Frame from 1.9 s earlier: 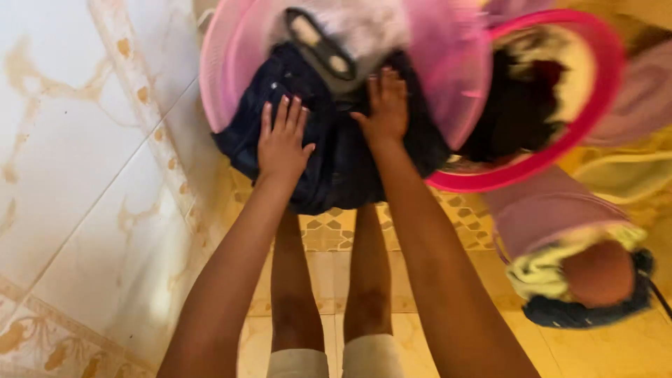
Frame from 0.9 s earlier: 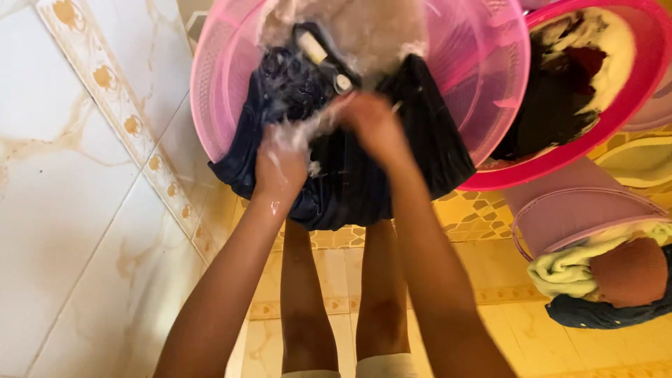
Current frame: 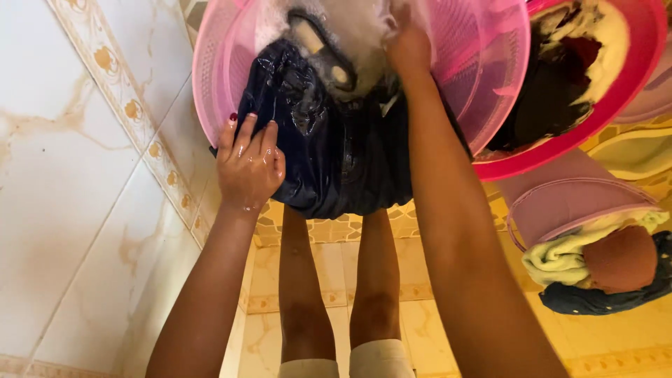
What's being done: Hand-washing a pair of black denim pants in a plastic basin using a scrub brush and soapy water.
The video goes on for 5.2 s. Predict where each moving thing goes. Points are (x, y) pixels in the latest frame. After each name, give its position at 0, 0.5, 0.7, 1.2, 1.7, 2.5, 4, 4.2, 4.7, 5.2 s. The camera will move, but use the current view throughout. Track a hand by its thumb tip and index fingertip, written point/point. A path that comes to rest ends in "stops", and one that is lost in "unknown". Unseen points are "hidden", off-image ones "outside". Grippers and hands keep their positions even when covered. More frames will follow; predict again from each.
dark denim pants: (338, 152) (334, 153) (332, 158) (338, 151) (336, 151) (319, 150) (356, 151) (363, 151) (366, 152) (334, 159)
scrub brush with green bristles: (322, 50) (322, 50) (322, 50) (322, 50) (322, 50) (311, 19) (279, 169) (284, 97) (309, 128) (329, 88)
left hand: (272, 143)/(271, 123) (274, 146)/(272, 126) (272, 144)/(270, 126) (277, 143)/(274, 122) (276, 141)/(272, 120) (272, 146)/(271, 127) (230, 147)/(197, 111) (227, 136)/(187, 107) (229, 132)/(195, 103) (227, 131)/(189, 101)
right hand: (391, 25)/(391, 24) (380, 22)/(387, 13) (379, 61)/(388, 62) (368, 70)/(374, 63) (393, 12)/(397, 6) (314, 35)/outside (276, 154)/(286, 116) (266, 85)/(293, 52) (293, 114)/(315, 82) (339, 99)/(359, 77)

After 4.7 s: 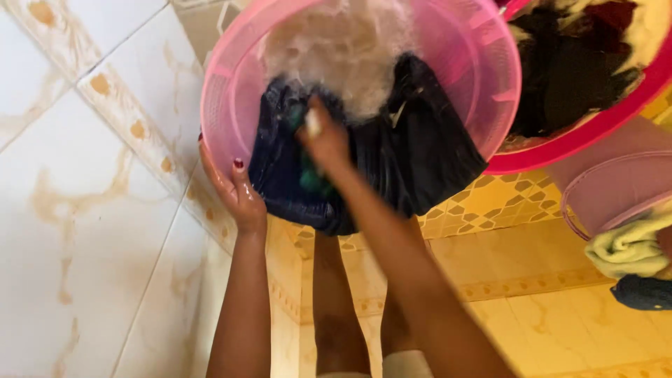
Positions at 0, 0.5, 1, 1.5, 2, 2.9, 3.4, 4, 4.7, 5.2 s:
dark denim pants: (368, 158) (336, 171) (339, 173) (337, 173) (329, 181) (327, 183) (341, 174) (341, 169) (351, 173) (356, 156)
scrub brush with green bristles: (308, 145) (320, 104) (296, 81) (296, 81) (296, 81) (296, 81) (306, 72) (291, 129) (266, 223) (295, 194)
left hand: (236, 163)/(204, 143) (234, 163)/(198, 143) (230, 163)/(195, 142) (232, 161)/(197, 143) (231, 162)/(195, 145) (230, 165)/(194, 147) (234, 167)/(199, 149) (231, 168)/(194, 153) (232, 173)/(198, 157) (222, 170)/(191, 152)
right hand: (299, 133)/(315, 99) (341, 110)/(356, 84) (350, 100)/(332, 78) (354, 131)/(327, 68) (353, 161)/(322, 83) (355, 171)/(323, 86) (317, 74)/(321, 32) (319, 55)/(339, 31) (268, 232)/(281, 177) (302, 177)/(308, 130)

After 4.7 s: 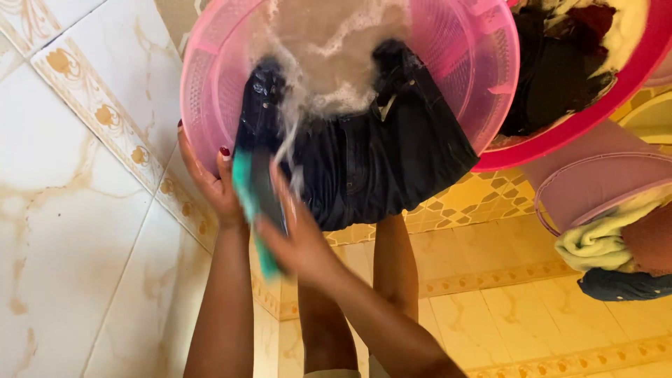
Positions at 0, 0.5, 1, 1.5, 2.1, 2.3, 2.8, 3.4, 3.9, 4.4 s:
dark denim pants: (352, 163) (359, 146) (317, 153) (320, 155) (325, 184) (380, 152) (341, 154) (344, 159) (327, 163) (332, 165)
scrub brush with green bristles: (260, 210) (295, 180) (344, 140) (346, 104) (313, 120) (318, 150) (300, 239) (275, 120) (313, 80) (300, 236)
left hand: (219, 151)/(182, 129) (208, 146)/(174, 122) (209, 144)/(175, 119) (209, 140)/(173, 116) (234, 154)/(205, 153) (242, 177)/(224, 200) (224, 224)/(177, 218) (217, 168)/(208, 156) (231, 168)/(222, 181) (215, 238)/(186, 228)
right hand: (257, 218)/(276, 160) (297, 162)/(311, 111) (337, 136)/(354, 87) (327, 109)/(343, 73) (304, 105)/(327, 63) (304, 138)/(321, 94) (287, 235)/(296, 182) (262, 110)/(284, 76) (305, 76)/(326, 43) (285, 245)/(289, 194)

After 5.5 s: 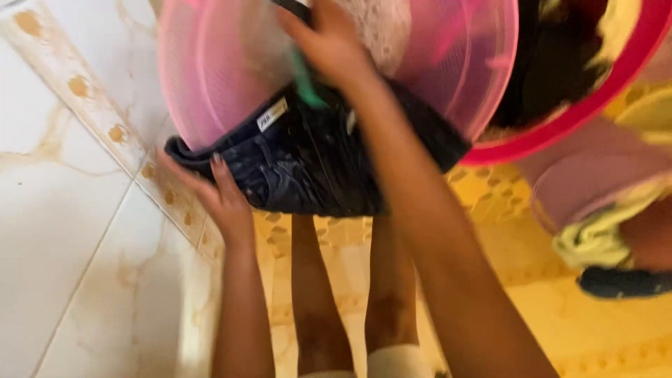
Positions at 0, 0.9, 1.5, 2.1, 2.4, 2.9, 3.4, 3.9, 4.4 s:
dark denim pants: (320, 152) (341, 126) (352, 139) (332, 154) (373, 128) (332, 147) (345, 143) (340, 143) (348, 142)
scrub brush with green bristles: (299, 42) (375, 75) (364, 75) (335, 146) (302, 107) (337, 139) (353, 150) (375, 165) (350, 277)
left hand: (220, 168)/(167, 163) (321, 186)/(323, 193) (335, 197)/(348, 179) (331, 200)/(344, 172) (335, 193)/(349, 169) (341, 192)/(354, 174) (330, 198)/(358, 172) (340, 199)/(362, 182) (343, 199)/(377, 185)
right hand: (282, 30)/outside (364, 73)/(379, 15) (357, 82)/(363, 19) (326, 147)/(326, 102) (293, 102)/(306, 57) (326, 130)/(329, 86) unknown

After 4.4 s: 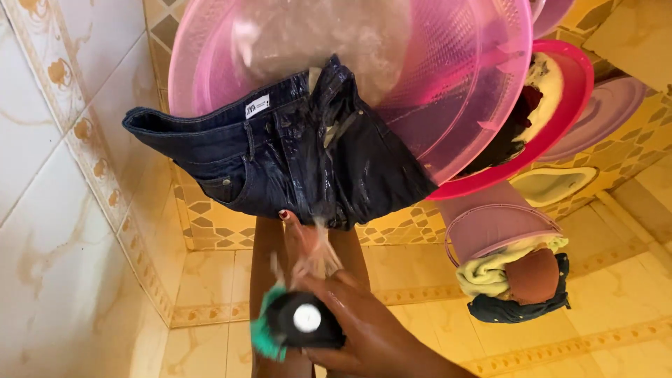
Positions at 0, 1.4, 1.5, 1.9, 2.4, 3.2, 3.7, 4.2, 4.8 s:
dark denim pants: (302, 155) (291, 157) (302, 163) (289, 172) (276, 178) (229, 159) (263, 176) (270, 173) (253, 167)
scrub brush with green bristles: (294, 323) (354, 101) (353, 153) (363, 188) (332, 108) (277, 217) (287, 109) (320, 61) (311, 166)
left hand: (287, 216)/(325, 207) (286, 192)/(274, 195) (285, 161)/(271, 170) (271, 147)/(262, 155) (205, 209)/(208, 202) (172, 190)/(180, 174) (181, 180)/(183, 167) (181, 181)/(178, 161) (273, 220)/(265, 209)
right hand: (312, 357)/(303, 286) (343, 108)/(387, 54) (346, 152)/(386, 98) (358, 184)/(396, 137) (318, 109)/(360, 83) (270, 212)/(304, 146) (296, 60)/(323, 50) (309, 64)/(334, 40) (328, 185)/(323, 138)

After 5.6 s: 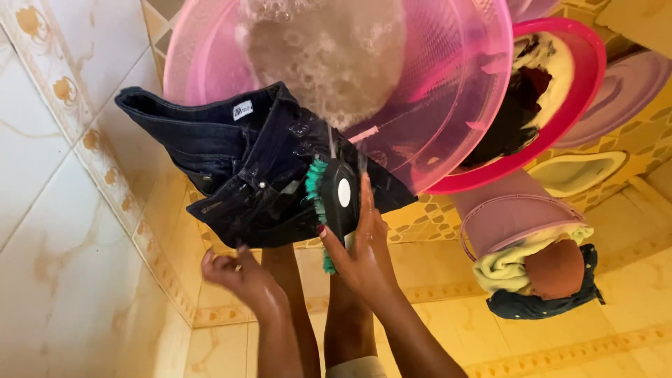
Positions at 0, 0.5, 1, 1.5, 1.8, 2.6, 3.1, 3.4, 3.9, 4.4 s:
dark denim pants: (275, 168) (269, 158) (278, 154) (271, 146) (263, 151) (264, 157) (263, 151) (261, 146) (256, 144) (251, 150)
scrub brush with green bristles: (333, 208) (298, 85) (338, 106) (340, 130) (363, 17) (295, 85) (376, 190) (375, 194) (365, 187) (298, 165)
left hand: (244, 244)/(222, 245) (254, 203)/(252, 213) (255, 203)/(251, 204) (252, 197)/(249, 199) (248, 196)/(244, 198) (249, 204)/(246, 199) (247, 198)/(244, 193) (243, 193)/(243, 198) (240, 192)/(240, 196) (234, 200)/(228, 193)
right hand: (323, 230)/(364, 177) (288, 99)/(324, 67) (340, 126)/(359, 88) (347, 154)/(355, 107) (360, 29)/outside (284, 90)/(314, 62) (411, 177)/(331, 130) (413, 183)/(327, 129) (409, 186)/(332, 128) (294, 181)/(315, 125)

